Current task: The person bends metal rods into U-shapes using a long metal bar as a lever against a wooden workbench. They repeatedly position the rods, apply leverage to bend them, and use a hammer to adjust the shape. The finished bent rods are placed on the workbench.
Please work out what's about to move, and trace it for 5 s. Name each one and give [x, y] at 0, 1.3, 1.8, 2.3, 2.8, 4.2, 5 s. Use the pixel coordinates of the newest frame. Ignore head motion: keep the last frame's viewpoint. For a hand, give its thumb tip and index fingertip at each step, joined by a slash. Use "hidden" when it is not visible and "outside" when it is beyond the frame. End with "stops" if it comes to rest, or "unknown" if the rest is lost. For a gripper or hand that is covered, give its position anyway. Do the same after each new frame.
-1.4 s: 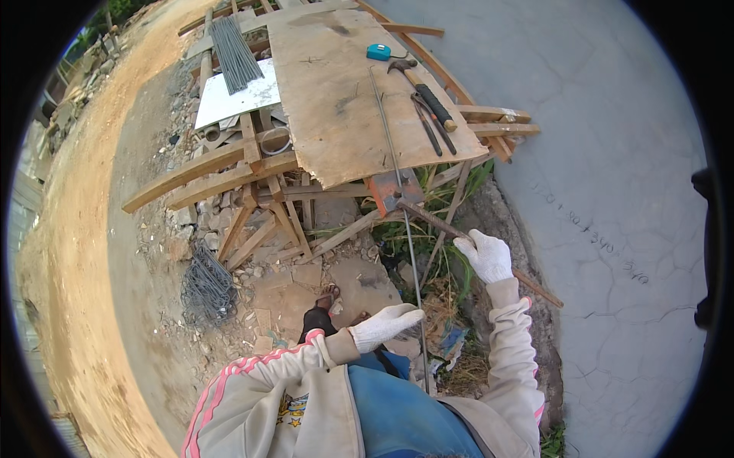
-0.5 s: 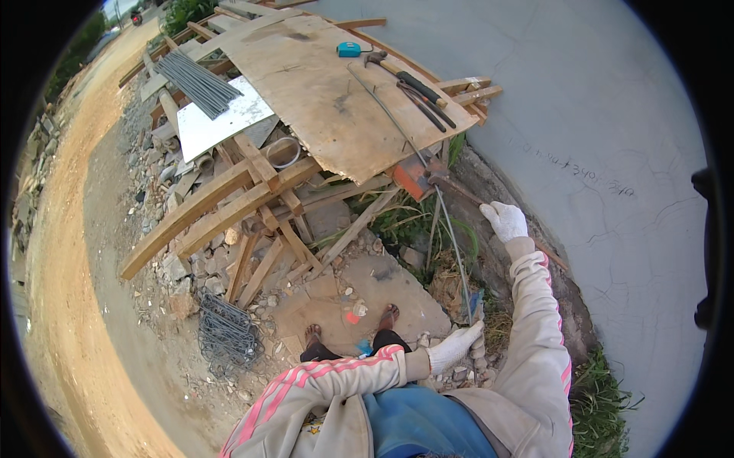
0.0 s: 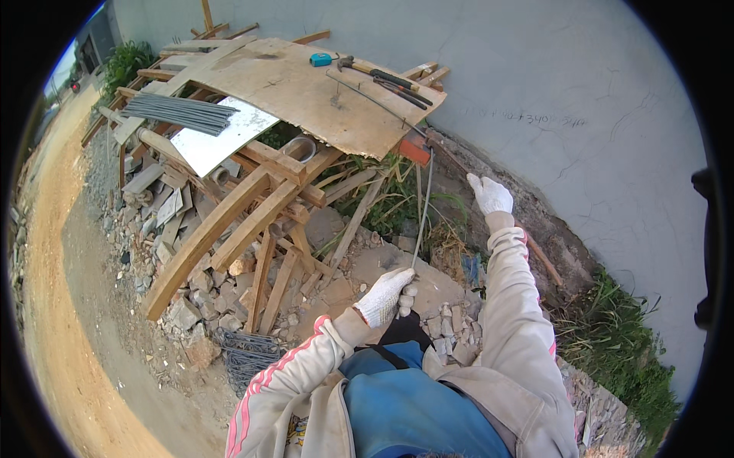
thin grey steel rod: [431, 151] [430, 142] [422, 143] [426, 142] [426, 138] [329, 8] [424, 128]
long rusty metal bending bar: [487, 197] [482, 226] [464, 241] [443, 244] [451, 241] [504, 103] [519, 168]
left hand: [411, 270]/[413, 281] [343, 258]/[346, 268] [307, 216]/[306, 216] [290, 188]/[287, 186] [293, 208]/[291, 209] [179, 258]/[191, 262] [338, 218]/[328, 226]
right hand: [469, 177]/[482, 189] [510, 285]/[515, 303] [476, 307]/[482, 325] [438, 315]/[445, 328] [448, 324]/[459, 335] [483, 176]/[485, 170] [517, 225]/[523, 235]

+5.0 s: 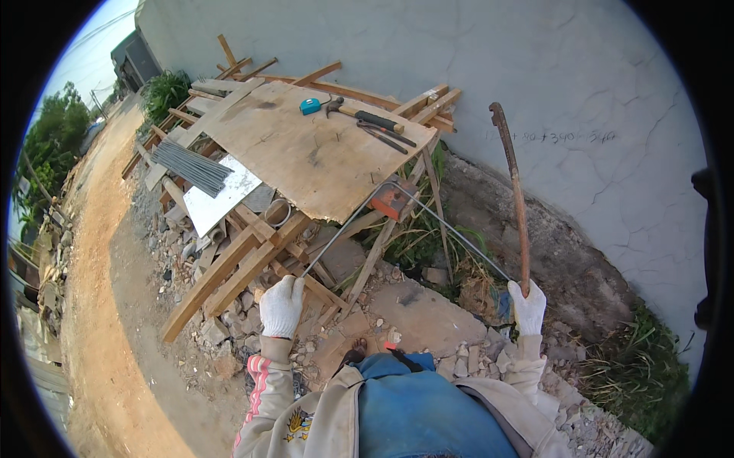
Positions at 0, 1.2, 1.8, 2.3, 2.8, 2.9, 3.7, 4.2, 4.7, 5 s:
long rusty metal bending bar: [520, 212] [505, 224] [534, 222] [483, 226] [479, 209] [479, 209] [485, 213] [483, 210] [484, 215] [484, 226]
left hand: [301, 282]/[295, 287] [333, 218]/[326, 210] [371, 190]/[367, 188] stops
right hand: [512, 283]/[520, 293] [502, 298]/[510, 311] [535, 297]/[543, 303] [534, 249]/[548, 249] [530, 206]/[537, 202] [527, 204]/[535, 200] [534, 208]/[543, 211] [529, 206]/[538, 207] [539, 218]/[543, 217] [536, 247]/[544, 248]

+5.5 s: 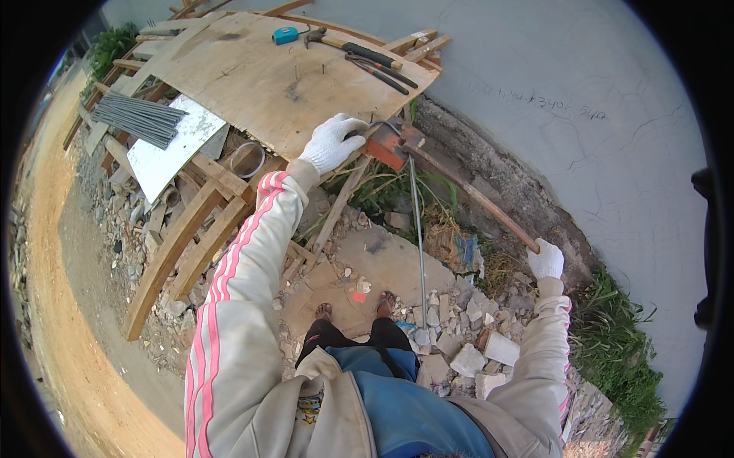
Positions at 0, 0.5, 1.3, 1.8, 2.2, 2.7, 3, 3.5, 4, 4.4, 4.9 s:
thin grey steel rod: [388, 125] [392, 126] [395, 128] [395, 129] [393, 129] [393, 129] [389, 129] [385, 131] [391, 129] [403, 130] [359, 206]
long rusty metal bending bar: [479, 197] [468, 225] [459, 236] [445, 242] [432, 247] [435, 239] [434, 238] [432, 240] [433, 234] [453, 201] [389, 148]
left hand: [361, 139]/[363, 129] [351, 175]/[350, 158] [353, 256]/[353, 247] [336, 237]/[339, 222] [327, 226]/[329, 217] [327, 229]/[329, 206] [306, 239]/[311, 215] [307, 228]/[312, 214] [306, 240]/[306, 223] [322, 246]/[320, 235] [380, 220]/[359, 214]
right hand: [528, 248]/[534, 250] [498, 293]/[504, 293] [472, 307]/[482, 325] [449, 316]/[461, 332] [428, 319]/[439, 341] [436, 321]/[445, 338] [436, 319]/[446, 334] [428, 316]/[438, 332] [433, 314]/[444, 327] [439, 295]/[446, 307] [384, 203]/[384, 179]

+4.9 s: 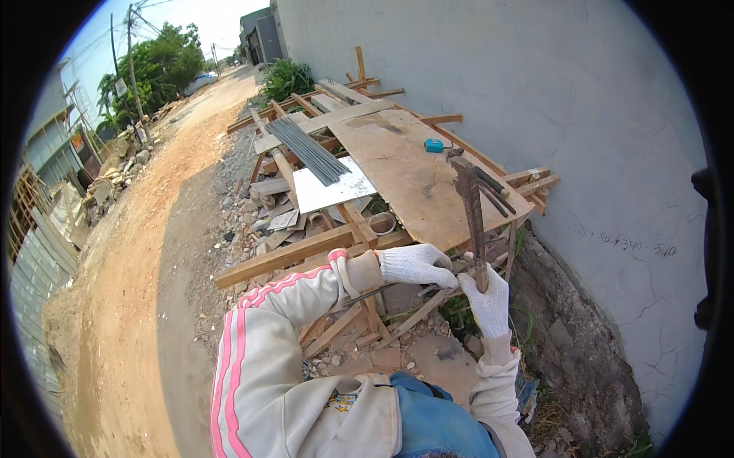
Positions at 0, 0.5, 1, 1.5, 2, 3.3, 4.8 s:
thin grey steel rod: [445, 273] [495, 242] [496, 239] [498, 228] [511, 228] [512, 249] [440, 178]
long rusty metal bending bar: [476, 240] [514, 200] [585, 192] [571, 153] [497, 118] [501, 121] [506, 294]
left hand: [454, 282]/[443, 281] [429, 125]/[466, 147] [533, 121]/[532, 125] [526, 115]/[527, 118] [472, 123]/[472, 120] [460, 180]/[465, 180] [442, 192]/[437, 190]
right hand: [462, 277]/[467, 262] [500, 219]/[503, 220] [566, 182]/[565, 180] [552, 145]/[551, 146] [483, 124]/[487, 132] [487, 128]/[480, 125] [486, 297]/[486, 296]

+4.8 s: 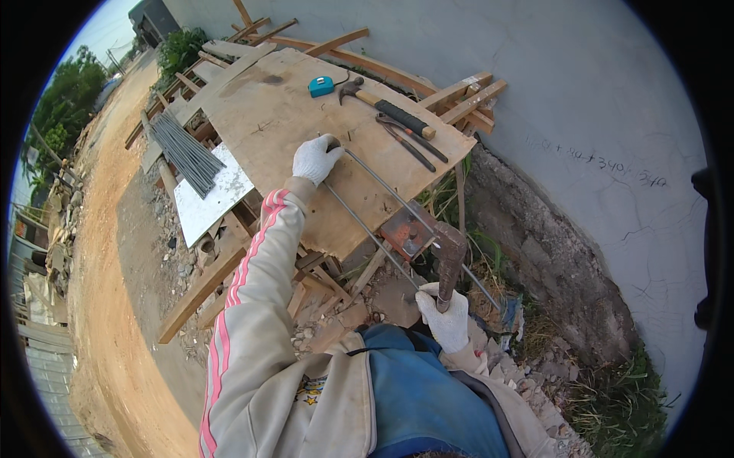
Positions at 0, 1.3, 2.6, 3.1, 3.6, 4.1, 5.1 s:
long rusty metal bending bar: [446, 286] [480, 297] [506, 247] [504, 246] [507, 247] [503, 251] [516, 253]
left hand: [341, 150]/[334, 147] [381, 169]/[356, 143] [376, 169]/[345, 139] stops
right hand: [418, 297]/[420, 292] [468, 316]/[473, 313] [495, 255]/[508, 249] [492, 253]/[506, 248] [492, 254]/[506, 248] [518, 261]/[531, 256] [553, 264]/[571, 260]

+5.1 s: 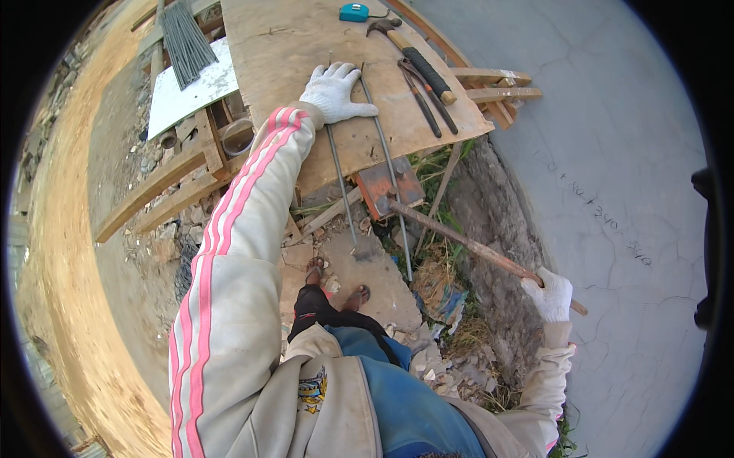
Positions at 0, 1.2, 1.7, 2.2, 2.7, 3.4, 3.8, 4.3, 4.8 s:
long rusty metal bending bar: [487, 254] [491, 244] [479, 244] [469, 254] [449, 227] [442, 215] [467, 215] [424, 127] [404, 120]
left hand: [374, 111]/[356, 70] [389, 126]/[386, 85] [390, 130]/[389, 95] [407, 130]/[408, 99] [389, 98]/[371, 72] [366, 110]/[354, 85] [372, 97]/[367, 77] [368, 105]/[366, 88] [371, 106]/[367, 90]
right hand: [520, 282]/[539, 286] [530, 264]/[541, 266] [509, 281]/[519, 286] [458, 290]/[465, 306] [424, 250]/[422, 247] [406, 242]/[405, 241] [438, 249]/[442, 252] [425, 155]/[435, 159] [417, 105]/[438, 108]

